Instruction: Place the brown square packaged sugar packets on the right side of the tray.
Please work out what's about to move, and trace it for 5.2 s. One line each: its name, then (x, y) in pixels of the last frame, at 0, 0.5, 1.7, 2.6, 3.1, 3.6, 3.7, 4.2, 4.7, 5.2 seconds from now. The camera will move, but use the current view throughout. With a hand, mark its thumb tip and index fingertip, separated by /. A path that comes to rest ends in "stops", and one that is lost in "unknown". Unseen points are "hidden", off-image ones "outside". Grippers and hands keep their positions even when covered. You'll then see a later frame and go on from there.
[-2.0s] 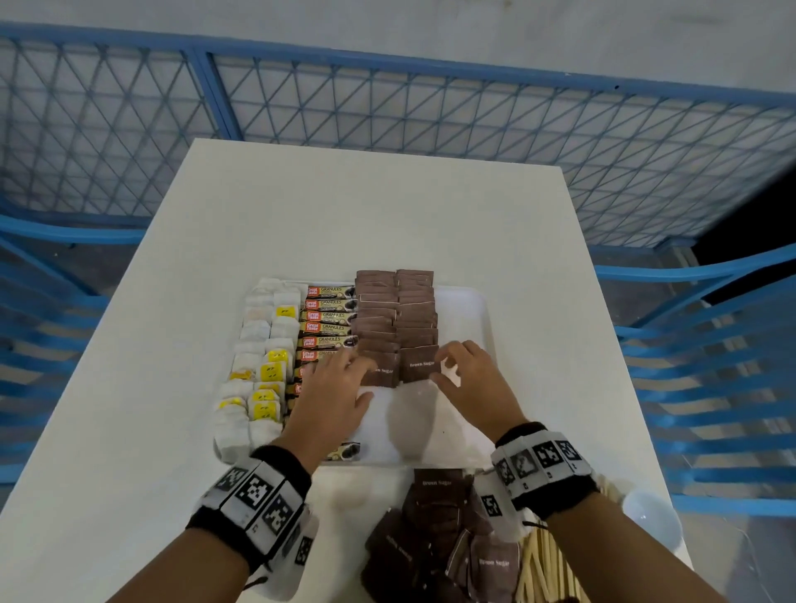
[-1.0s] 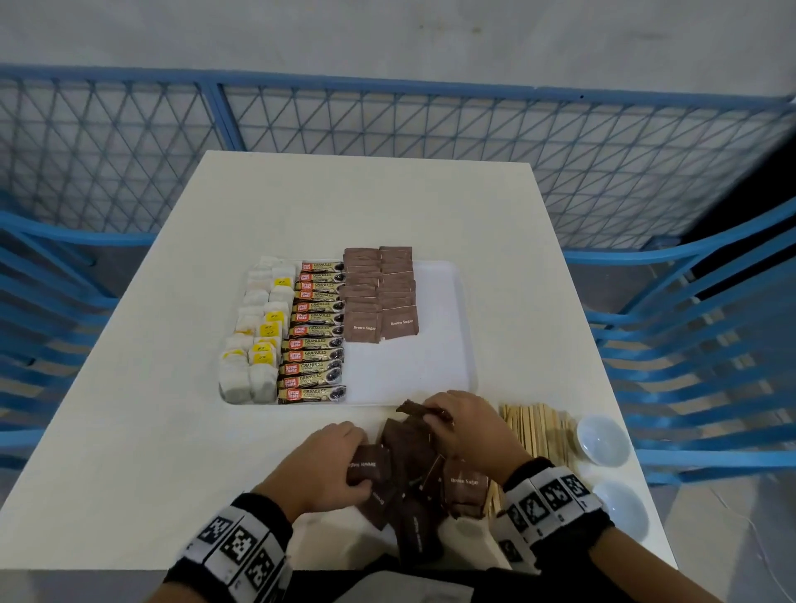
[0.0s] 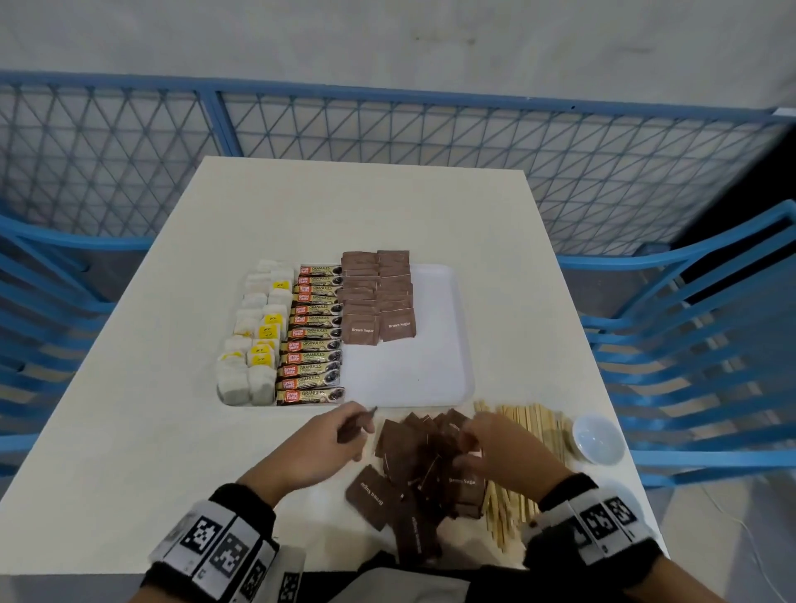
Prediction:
bunch of brown sugar packets: (354, 426) (377, 488) (355, 433) (356, 403) (348, 399) (285, 425) (274, 429) (260, 418) (239, 396) (240, 387)
brown sugar packet: hidden hidden hidden hidden hidden hidden hidden (374, 420) (367, 333) (353, 331)
left hand: (367, 430)/(372, 432) (365, 491)/(385, 464) (373, 438)/(375, 417) (377, 414)/(358, 371) (379, 413)/(374, 374) (306, 457)/(308, 398) (292, 464)/(296, 398) (288, 435)/(281, 389) (261, 403)/(261, 373) (266, 389)/(261, 360)
right hand: (449, 454)/(457, 447) (453, 491)/(455, 467) (404, 466)/(408, 422) (386, 418)/(392, 396) (366, 402)/(380, 388) (406, 551)/(401, 505) (397, 538)/(396, 499) (382, 420)/(379, 412) (373, 343)/(382, 333) (366, 336)/(379, 325)

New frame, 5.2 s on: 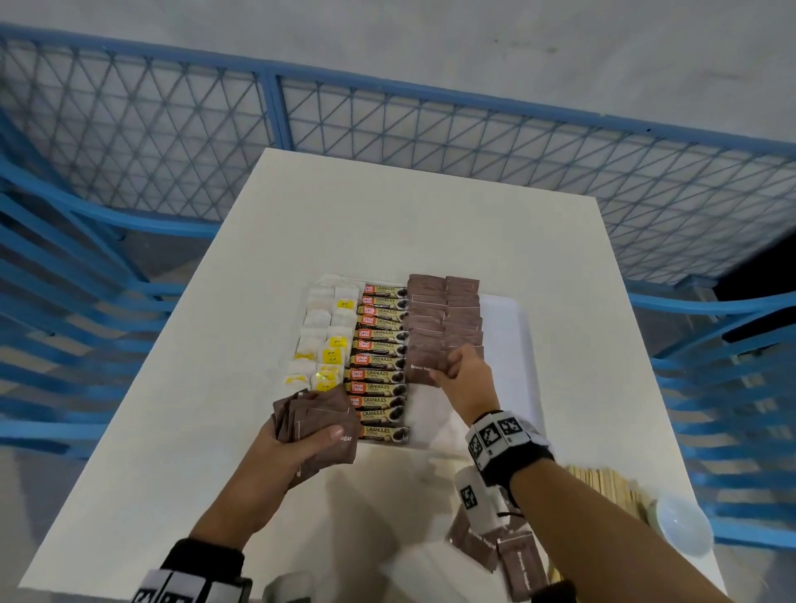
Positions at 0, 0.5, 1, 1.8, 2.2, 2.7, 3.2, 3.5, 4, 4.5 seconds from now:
bunch of brown sugar packets: (317, 429) (347, 412) (354, 414) (348, 414) (356, 409) (347, 409) (347, 410) (349, 409) (355, 409) (342, 413)
brown sugar packet: hidden (371, 411) (415, 391) (466, 365) (469, 367) (469, 367) hidden hidden hidden hidden
brown sugar packet: hidden hidden hidden hidden hidden (408, 406) (474, 373) (467, 371) (475, 375) (475, 375)
brown sugar packet: hidden hidden hidden hidden hidden hidden hidden hidden (368, 411) (386, 422)
left hand: (348, 437)/(341, 401) (370, 407)/(374, 381) (383, 437)/(382, 394) (368, 424)/(367, 388) (378, 414)/(376, 381) (367, 397)/(370, 377) (365, 402)/(361, 380) (367, 402)/(362, 380) (375, 402)/(371, 378) (361, 403)/(364, 388)
right hand: (433, 371)/(448, 362) (375, 431)/(391, 412) (418, 404)/(410, 397) (475, 372)/(488, 366) (415, 388)/(417, 394) (413, 409)/(410, 409) (482, 384)/(487, 380) (476, 380)/(483, 378) (395, 396)/(404, 405) (395, 425)/(398, 417)

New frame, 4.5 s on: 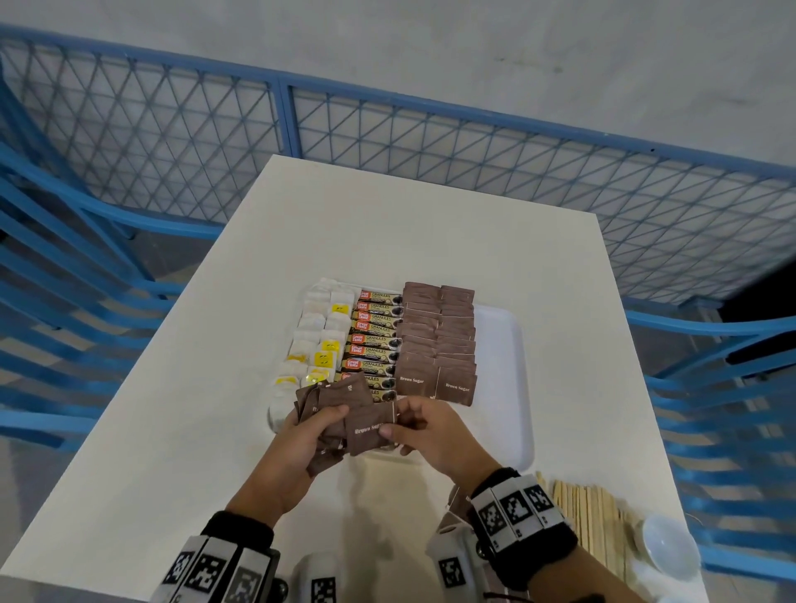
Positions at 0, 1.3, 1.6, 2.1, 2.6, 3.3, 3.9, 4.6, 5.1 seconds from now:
bunch of brown sugar packets: (327, 415) (336, 413) (335, 414) (334, 415) (336, 416) (348, 414) (331, 419) (320, 425) (327, 419)
brown sugar packet: (371, 426) (414, 389) (416, 379) hidden hidden hidden hidden hidden hidden
brown sugar packet: hidden hidden (358, 412) (419, 402) (457, 392) stops
brown sugar packet: hidden hidden hidden (350, 403) (354, 404) (370, 407) (388, 407) (414, 400) (414, 402)
left hand: (346, 407)/(351, 392) (352, 409)/(349, 389) (353, 402)/(354, 386) (343, 398)/(346, 383) (347, 397)/(351, 385) (360, 404)/(359, 383) (357, 415)/(355, 393) (333, 415)/(344, 393) (351, 415)/(348, 395)
right hand: (380, 430)/(383, 422) (411, 379)/(421, 388) (370, 416)/(381, 413) (434, 406)/(432, 399) (475, 398)/(478, 391) (407, 388)/(402, 387) (396, 406)/(399, 402) (417, 392)/(416, 387) (371, 390)/(373, 400)

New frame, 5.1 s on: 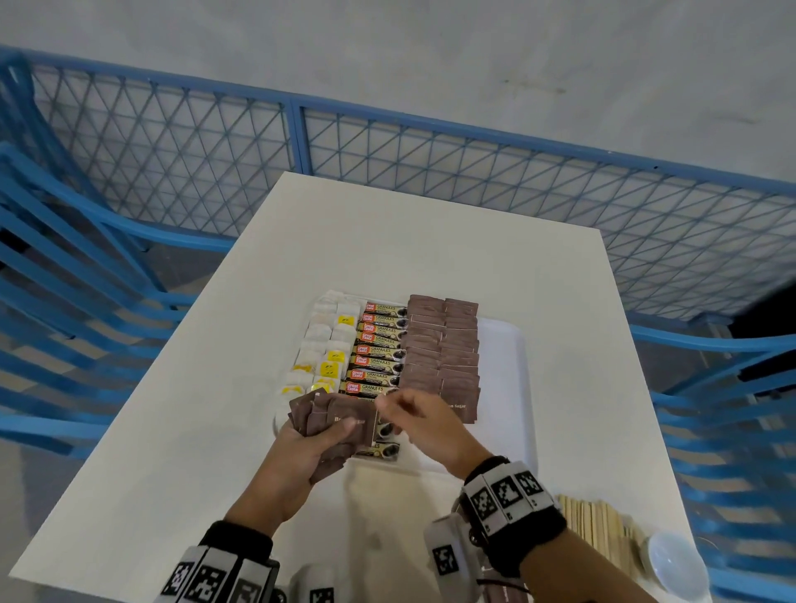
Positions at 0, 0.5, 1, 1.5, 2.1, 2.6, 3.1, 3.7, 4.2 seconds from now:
bunch of brown sugar packets: (331, 428) (339, 440) (345, 436) (353, 436) (341, 433) (340, 433) (346, 432) (337, 434) (347, 432)
brown sugar packet: (353, 420) (413, 410) (464, 419) (459, 413) (463, 409) hidden hidden hidden hidden
brown sugar packet: hidden hidden hidden (369, 438) (397, 427) (420, 427) stops
brown sugar packet: hidden hidden hidden hidden hidden (359, 424) (366, 423) (413, 422) (459, 431)
left hand: (355, 424)/(352, 405) (361, 437)/(368, 419) (360, 447)/(371, 427) (371, 442)/(373, 417) (356, 434)/(367, 418) (357, 436)/(358, 409) (364, 436)/(363, 412) (353, 438)/(362, 413) (361, 446)/(362, 410)
right hand: (375, 400)/(376, 410) (421, 418)/(426, 416) (472, 422)/(480, 424) (458, 413)/(475, 406) (402, 438)/(411, 436) (429, 436)/(439, 433) (416, 413)/(433, 416) (420, 426)/(418, 418) (468, 428)/(467, 419)

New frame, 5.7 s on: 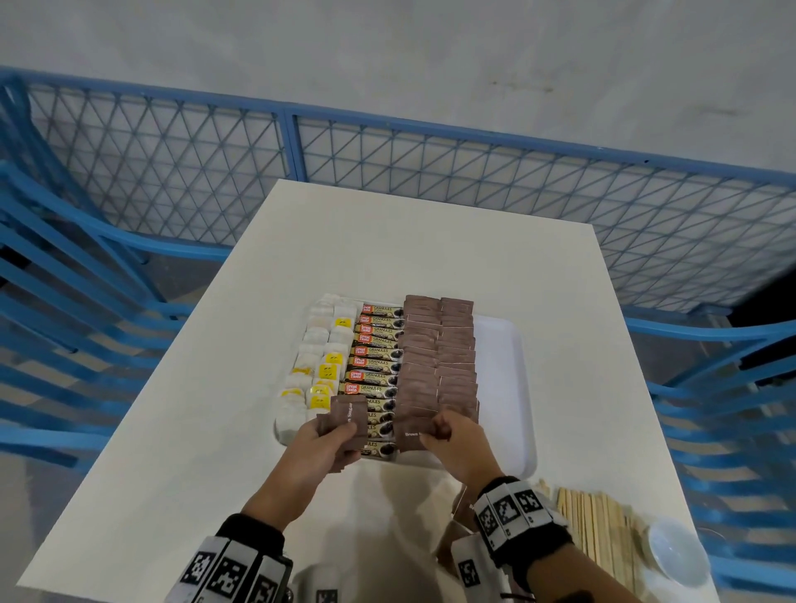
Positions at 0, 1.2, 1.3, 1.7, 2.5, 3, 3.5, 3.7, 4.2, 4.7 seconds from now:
bunch of brown sugar packets: (345, 424) (418, 433) (421, 434) (428, 434) (419, 444) stops
small bunch of brown sugar packets: (456, 528) (456, 528) (456, 528) (456, 528) (492, 552) (502, 552) (493, 551) (488, 540) (496, 547) (480, 559)
brown sugar packet: (350, 414) (459, 433) stops
left hand: (354, 424)/(359, 421) (414, 446)/(419, 435) (417, 448)/(425, 439) (421, 441)/(425, 418) (471, 505)/(484, 482) (459, 526)/(464, 522) (460, 571)/(470, 533) (468, 541)/(462, 527) (478, 519)/(499, 493) (455, 529)/(481, 505)
right hand: (424, 432)/(432, 435) (467, 438)/(475, 429) (464, 438)/(475, 431) (462, 435)/(478, 419) (514, 509)/(508, 477) (520, 499)/(523, 495) (505, 575)/(503, 523) (493, 581)/(493, 519) (493, 584)/(493, 540) (483, 575)/(482, 546)

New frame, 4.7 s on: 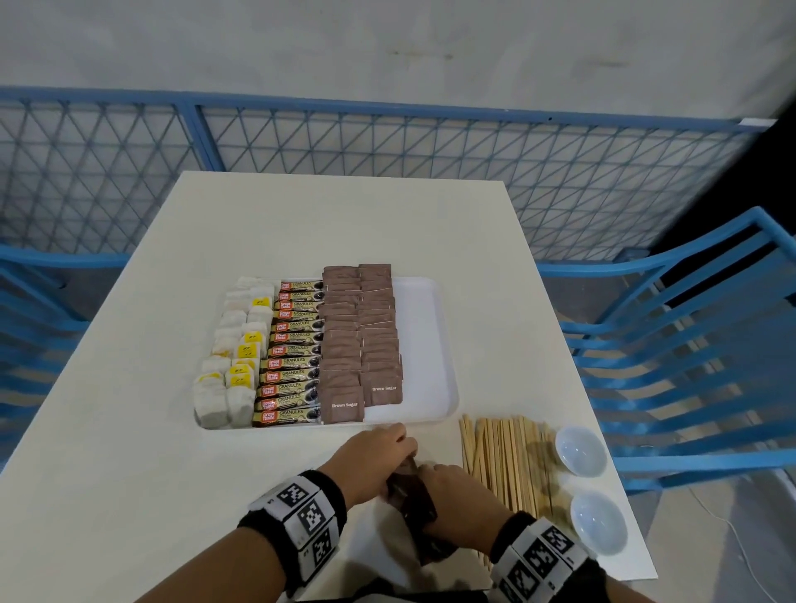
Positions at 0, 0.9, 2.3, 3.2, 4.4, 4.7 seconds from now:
small bunch of brown sugar packets: (409, 494) (341, 421) (273, 407) (279, 399) (291, 405) (299, 405)
brown sugar packet: hidden (380, 438) (326, 399) stops
brown sugar packet: hidden (404, 448) (381, 395) hidden hidden hidden
brown sugar packet: hidden hidden (294, 411) (359, 392) hidden hidden
brown sugar packet: hidden hidden hidden hidden (332, 404) (378, 400)
left hand: (385, 473)/(410, 447) (352, 451)/(358, 422) (293, 412)/(289, 392) (303, 393)/(306, 390) (317, 407)/(320, 394) (310, 415)/(317, 394)
right hand: (414, 507)/(413, 483) (402, 432)/(405, 427) (386, 399)/(399, 373) (374, 376)/(376, 393) (345, 405)/(349, 401) (389, 402)/(394, 398)

